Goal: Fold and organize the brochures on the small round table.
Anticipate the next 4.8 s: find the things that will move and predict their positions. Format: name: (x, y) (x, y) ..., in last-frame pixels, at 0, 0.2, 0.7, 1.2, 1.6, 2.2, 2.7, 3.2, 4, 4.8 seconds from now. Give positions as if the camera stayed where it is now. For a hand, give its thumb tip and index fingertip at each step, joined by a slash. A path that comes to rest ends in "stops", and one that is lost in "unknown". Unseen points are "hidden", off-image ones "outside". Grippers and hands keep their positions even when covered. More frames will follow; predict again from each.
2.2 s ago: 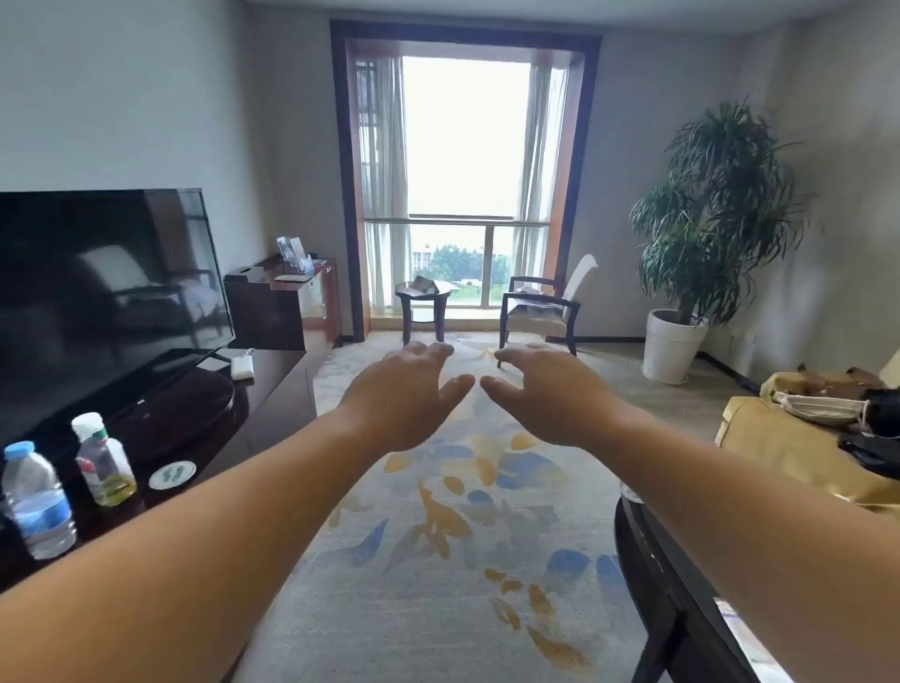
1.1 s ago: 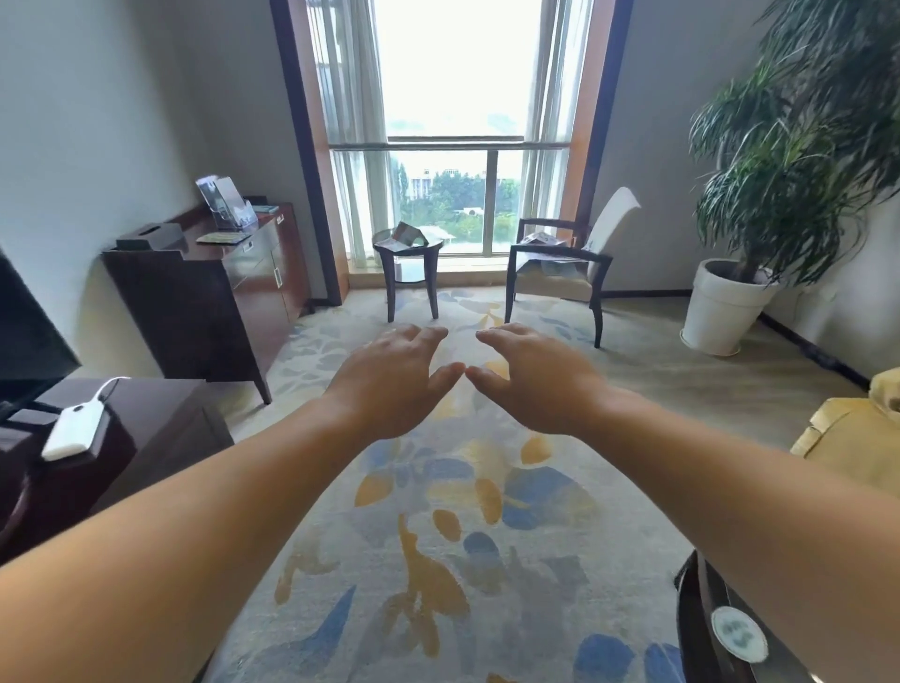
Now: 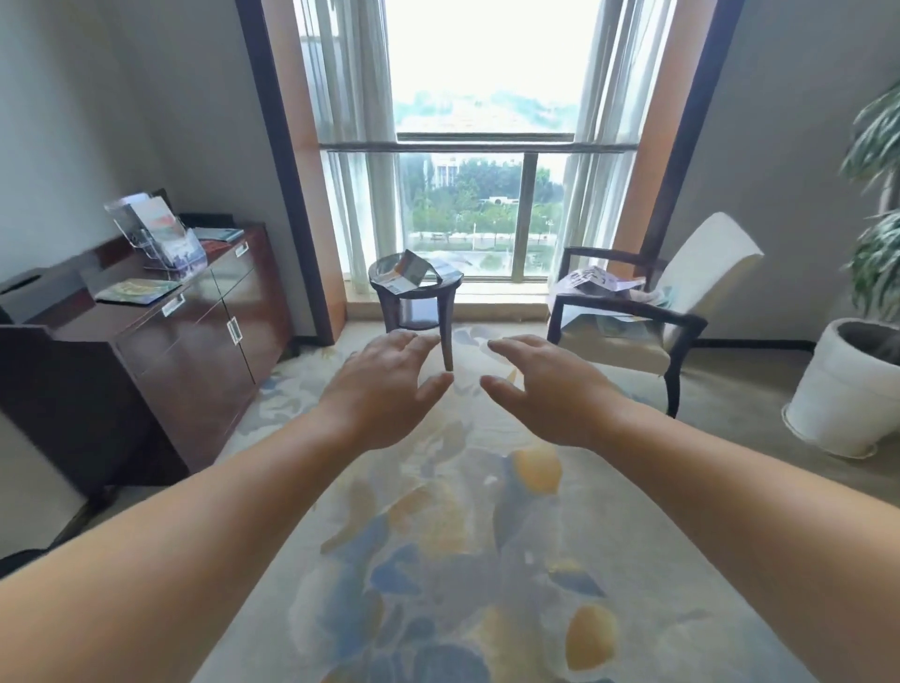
brochure with colorful fields cover: (413, 269) (413, 269) (413, 269) (413, 269) (413, 269) (413, 269) (413, 269) (413, 269) (423, 264) (432, 269)
left hand: (449, 369)/(437, 329) (440, 318)/(433, 290) (419, 237)/(415, 222) (423, 206)/(418, 198) (418, 200)/(414, 196) (418, 202)/(414, 199) (411, 222)/(406, 222) (414, 251)/(408, 251) stops
right hand: (481, 373)/(485, 339) (453, 317)/(459, 293) (431, 237)/(436, 226) (433, 203)/(434, 197) (424, 198)/(427, 195) (425, 198)/(426, 197) (420, 217)/(420, 218) (417, 249)/(420, 250) (423, 257)/(425, 258) (440, 261)/(438, 262)

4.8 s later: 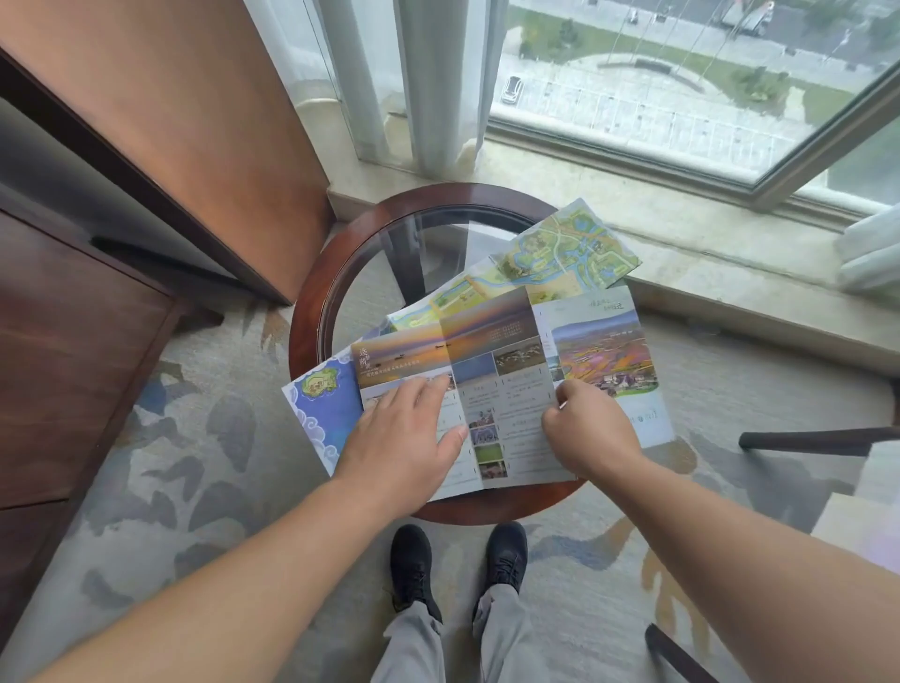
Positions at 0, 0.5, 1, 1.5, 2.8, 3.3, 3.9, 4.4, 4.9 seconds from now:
brochure with colorful fields cover: (513, 394) (494, 377) (492, 399) (493, 394) (488, 398) (487, 403) (488, 405) (493, 392) (536, 314)
left hand: (462, 417)/(444, 366) (469, 377)/(465, 379) (480, 392)/(473, 377) (489, 388)/(479, 370) (485, 398)/(479, 371) (485, 393)/(478, 363) (479, 402)/(473, 363) (470, 380)/(467, 349) (550, 292)/(570, 225)
right hand: (554, 402)/(544, 407) (467, 424)/(464, 418) (535, 421)/(610, 375) (531, 420)/(605, 373) (508, 351)/(571, 296) (514, 351)/(562, 301) (513, 375)/(577, 344) (561, 357)/(545, 350) (573, 268)/(537, 295)

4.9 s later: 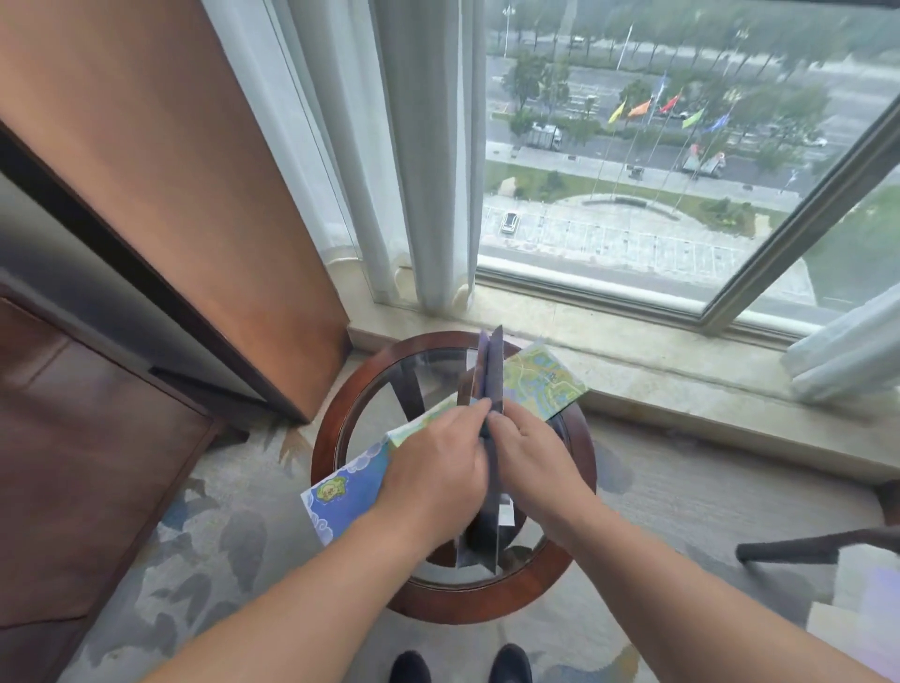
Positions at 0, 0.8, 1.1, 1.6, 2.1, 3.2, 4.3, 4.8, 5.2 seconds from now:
brochure with colorful fields cover: (487, 437) (509, 451) (497, 450) (508, 452) (504, 484) (503, 510) (509, 512) stops
blue and green illustrated map brochure: (429, 427) (429, 427) (429, 427) (429, 427) (429, 427) (429, 427) (441, 364) (419, 368) (421, 354)
left hand: (478, 428)/(491, 387) (475, 465)/(492, 391) (466, 460)/(470, 400) (467, 437)/(484, 369) (458, 467)/(463, 418) (475, 496)/(476, 461) (425, 496)/(417, 453) (403, 468)/(405, 430) (398, 441)/(395, 405)
right hand: (493, 412)/(471, 429) (541, 398)/(488, 410) (516, 410)/(491, 411) (530, 414)/(513, 413) (536, 463)/(540, 450) (538, 497)/(549, 456) (489, 486)/(498, 435) (511, 419)/(536, 394) (493, 415)/(504, 391)

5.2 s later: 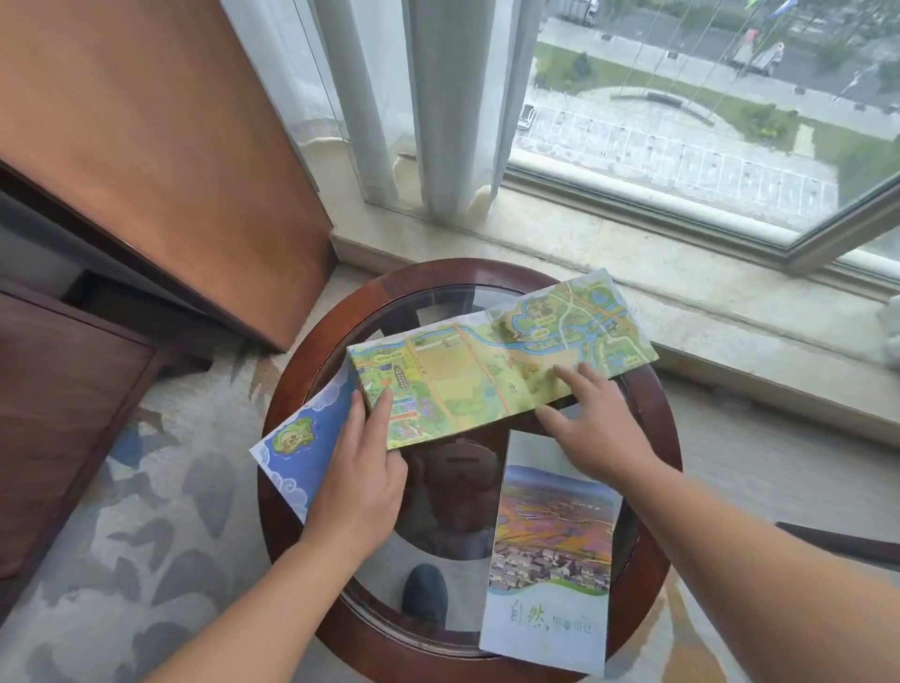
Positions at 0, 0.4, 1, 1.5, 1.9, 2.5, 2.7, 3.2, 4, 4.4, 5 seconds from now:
brochure with colorful fields cover: (554, 544) (554, 544) (554, 544) (554, 544) (554, 544) (554, 544) (554, 544) (536, 512) (531, 508) (523, 505) (532, 506)
blue and green illustrated map brochure: (450, 380) (477, 360) (483, 367) (440, 378) (445, 382) (439, 388) (441, 390) (437, 373) stops
left hand: (388, 441)/(384, 382) (420, 432)/(423, 341) (501, 454)/(491, 407) (483, 383)/(477, 346) (462, 393)/(427, 341) (453, 402)/(410, 343) (456, 402)/(411, 343) (546, 517)/(529, 450) (571, 518)/(527, 438) (550, 640)/(516, 536) (540, 538)/(498, 456)
right hand: (536, 402)/(553, 362) (470, 456)/(468, 407) (547, 415)/(554, 362) (493, 398)/(486, 348) (489, 409)/(488, 360) (456, 373)/(460, 326) (463, 370)/(465, 321) (542, 465)/(547, 420) (565, 467)/(566, 421) (564, 468)/(563, 418) (560, 463)/(563, 411)

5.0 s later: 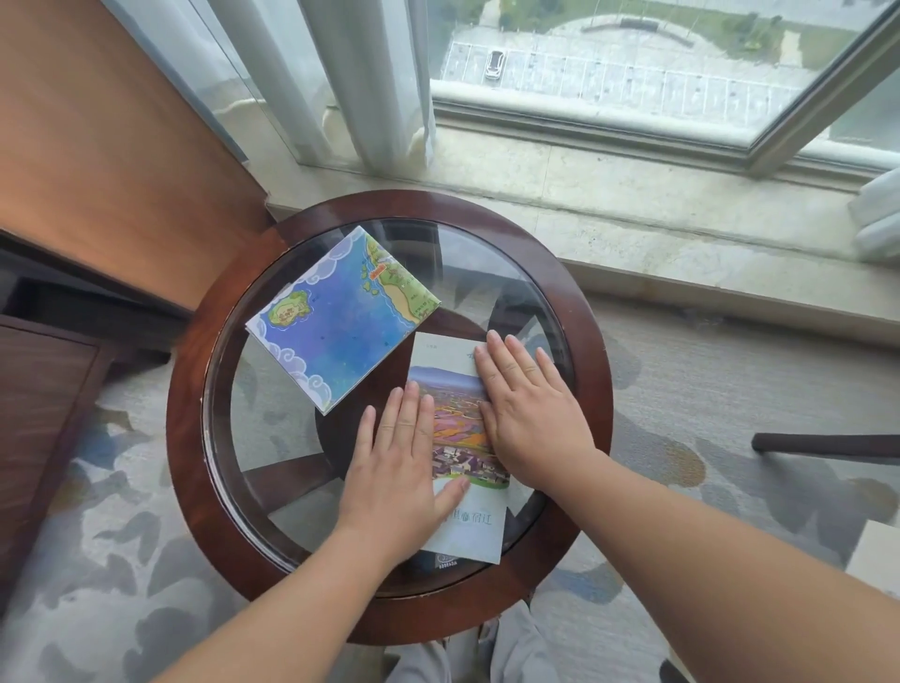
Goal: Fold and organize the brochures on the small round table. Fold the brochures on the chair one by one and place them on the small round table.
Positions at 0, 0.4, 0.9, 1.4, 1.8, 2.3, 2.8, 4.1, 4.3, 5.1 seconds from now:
blue and green illustrated map brochure: (342, 317) (342, 317) (328, 310) (324, 303) (325, 308) (325, 308) hidden hidden hidden hidden
left hand: (465, 471)/(418, 395) (433, 467)/(417, 397) (327, 384)/(331, 338) (343, 373)/(337, 339) (418, 425)/(407, 386) (649, 514)/(657, 458) outside outside outside outside
right hand: (479, 393)/(481, 339) (499, 447)/(503, 384) (455, 508)/(462, 422) (457, 512)/(455, 430) (444, 509)/(455, 431) (717, 602)/(740, 529) outside outside outside outside

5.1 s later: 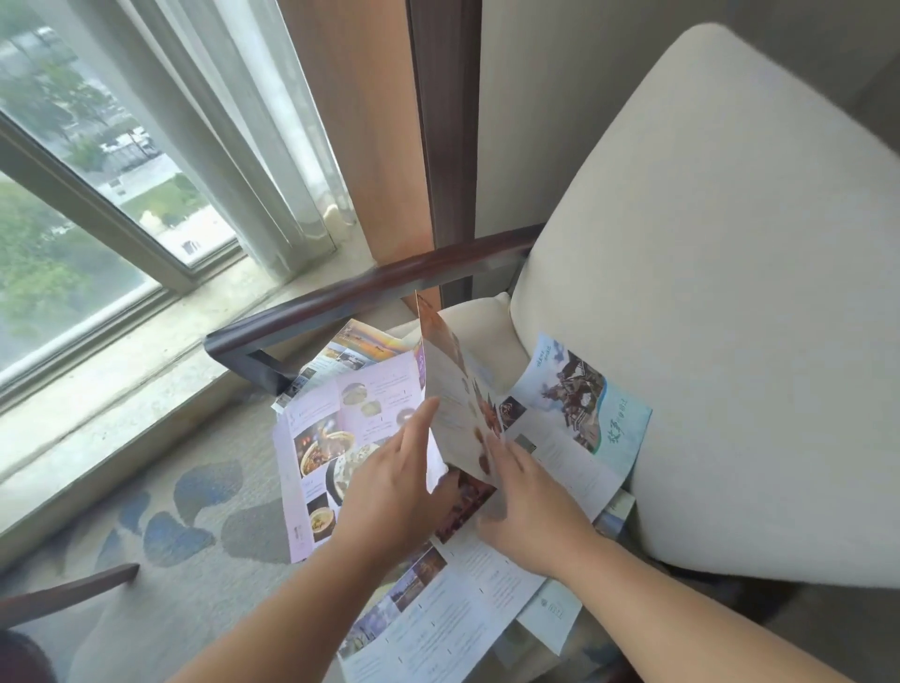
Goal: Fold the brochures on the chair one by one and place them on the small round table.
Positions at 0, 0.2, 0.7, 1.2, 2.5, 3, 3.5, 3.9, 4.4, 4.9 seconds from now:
lilac food brochure with crab cover: (408, 423) (400, 416) (411, 408) (431, 425) (373, 460) (403, 452) (407, 427) (410, 430) (402, 456) (256, 555)
left hand: (452, 469)/(433, 395) (441, 464)/(421, 391) (418, 467)/(426, 390) (459, 505)/(437, 436) (440, 507)/(435, 445) (355, 542)/(365, 472) (407, 508)/(420, 444) (413, 523)/(421, 443) (359, 469)/(377, 446) (57, 564)/(104, 567)
right hand: (473, 507)/(486, 429) (486, 469)/(492, 406) (538, 422)/(518, 370) (591, 393)/(590, 345) (449, 455)/(429, 434) (507, 436)/(487, 409) (440, 455)/(420, 418) (421, 459)/(403, 453) (387, 486)/(387, 445) (204, 484)/(205, 515)

